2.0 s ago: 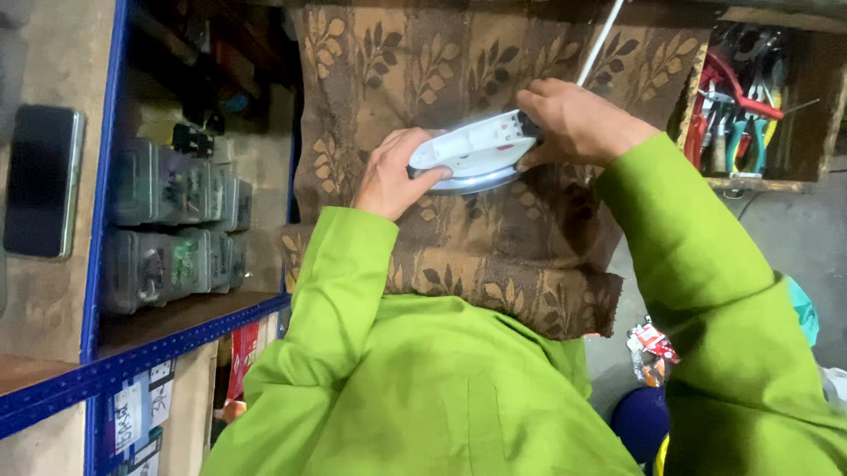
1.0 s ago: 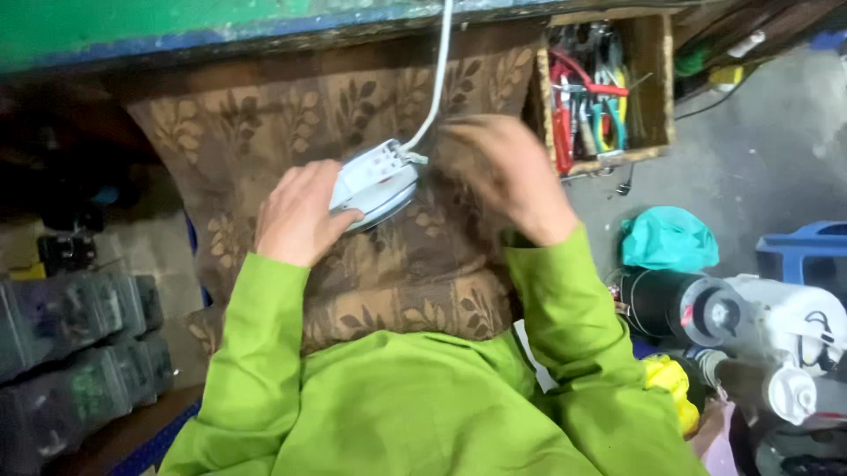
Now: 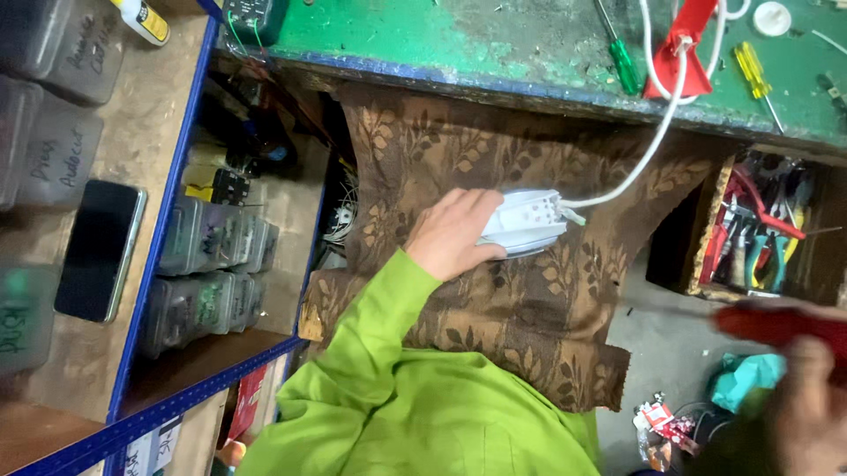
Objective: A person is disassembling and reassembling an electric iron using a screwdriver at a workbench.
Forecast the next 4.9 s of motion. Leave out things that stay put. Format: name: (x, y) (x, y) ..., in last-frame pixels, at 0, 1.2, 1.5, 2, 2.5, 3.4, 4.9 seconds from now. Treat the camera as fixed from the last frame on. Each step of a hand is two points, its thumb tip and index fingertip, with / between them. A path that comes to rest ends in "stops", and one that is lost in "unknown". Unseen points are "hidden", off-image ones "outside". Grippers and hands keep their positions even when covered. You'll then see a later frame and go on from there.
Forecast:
white electric iron: (513, 223) (512, 261) (512, 261) (512, 261) (502, 248) (506, 237) (498, 240)
long red-handled screwdriver: (748, 320) (777, 375) (783, 388) (729, 441) (718, 410) (588, 287) (546, 250)
small metal screw: hidden hidden (522, 240) (510, 279) (515, 298) hidden hidden
left hand: (500, 250)/(494, 206) (510, 154)/(526, 147) (519, 248)/(521, 225) (507, 289)/(508, 280) (504, 281)/(490, 195) (483, 257)/(485, 212) (483, 258)/(485, 220)
right hand: (822, 282)/(794, 312) (671, 343)/(684, 328) (673, 344)/(703, 324) (634, 372)/(659, 362) (619, 356)/(628, 339) (533, 275)/(533, 265) (507, 256)/(509, 249)

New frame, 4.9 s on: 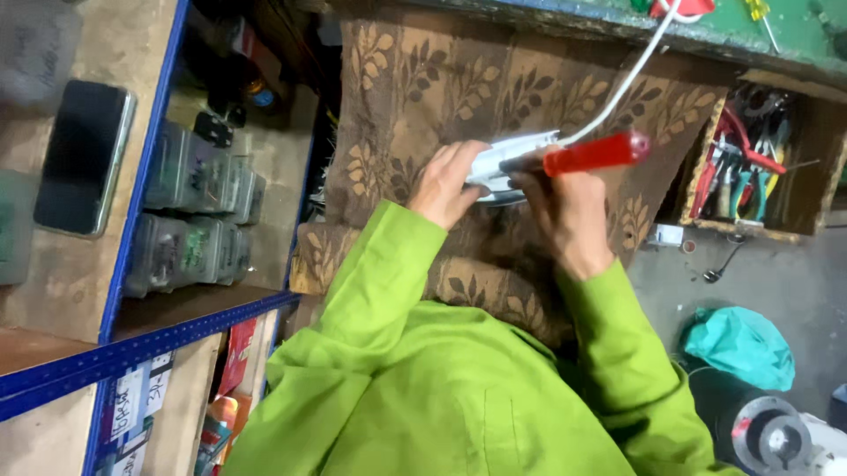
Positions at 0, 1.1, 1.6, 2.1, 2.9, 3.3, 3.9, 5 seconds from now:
white electric iron: (503, 168) (506, 164) (512, 161) (512, 161) (512, 161) (512, 161) (511, 147) (511, 130)
long red-handled screwdriver: (559, 161) (556, 169) (683, 234) (679, 249) (751, 237) (728, 246) (762, 213) (608, 93)
small metal screw: hidden hidden hidden hidden (514, 188) (509, 187) (537, 165) (494, 114)
left hand: (485, 193)/(489, 151) (482, 189)/(487, 147) outside unknown
right hand: (516, 176)/(518, 168) (516, 180)/(515, 169) (593, 238)/(606, 220) (595, 249)/(604, 235) (634, 209)/(637, 199) (631, 219)/(631, 210) (661, 199)/(664, 184) (553, 117)/(546, 112)

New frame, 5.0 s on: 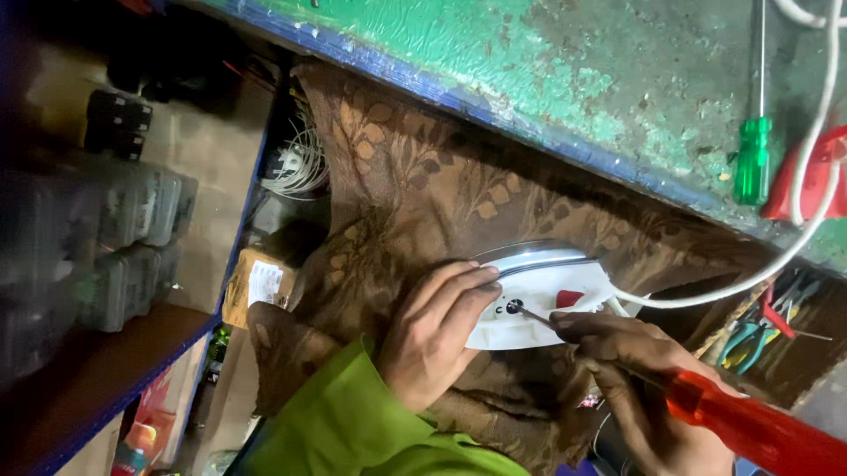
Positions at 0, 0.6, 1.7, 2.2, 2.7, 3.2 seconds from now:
white electric iron: (529, 299) (532, 295) (528, 295) (530, 287) (524, 282) (506, 284)
long red-handled screwdriver: (688, 394) (655, 383) (649, 363) (629, 352) (614, 329) (595, 295)
left hand: (477, 316)/(495, 290) (473, 316)/(494, 290) (493, 318)/(502, 290) stops
right hand: (597, 368)/(588, 353) (570, 356)/(566, 334) (541, 344)/(552, 319) (546, 343)/(531, 304) (532, 317)/(540, 313) (531, 306)/(534, 292)

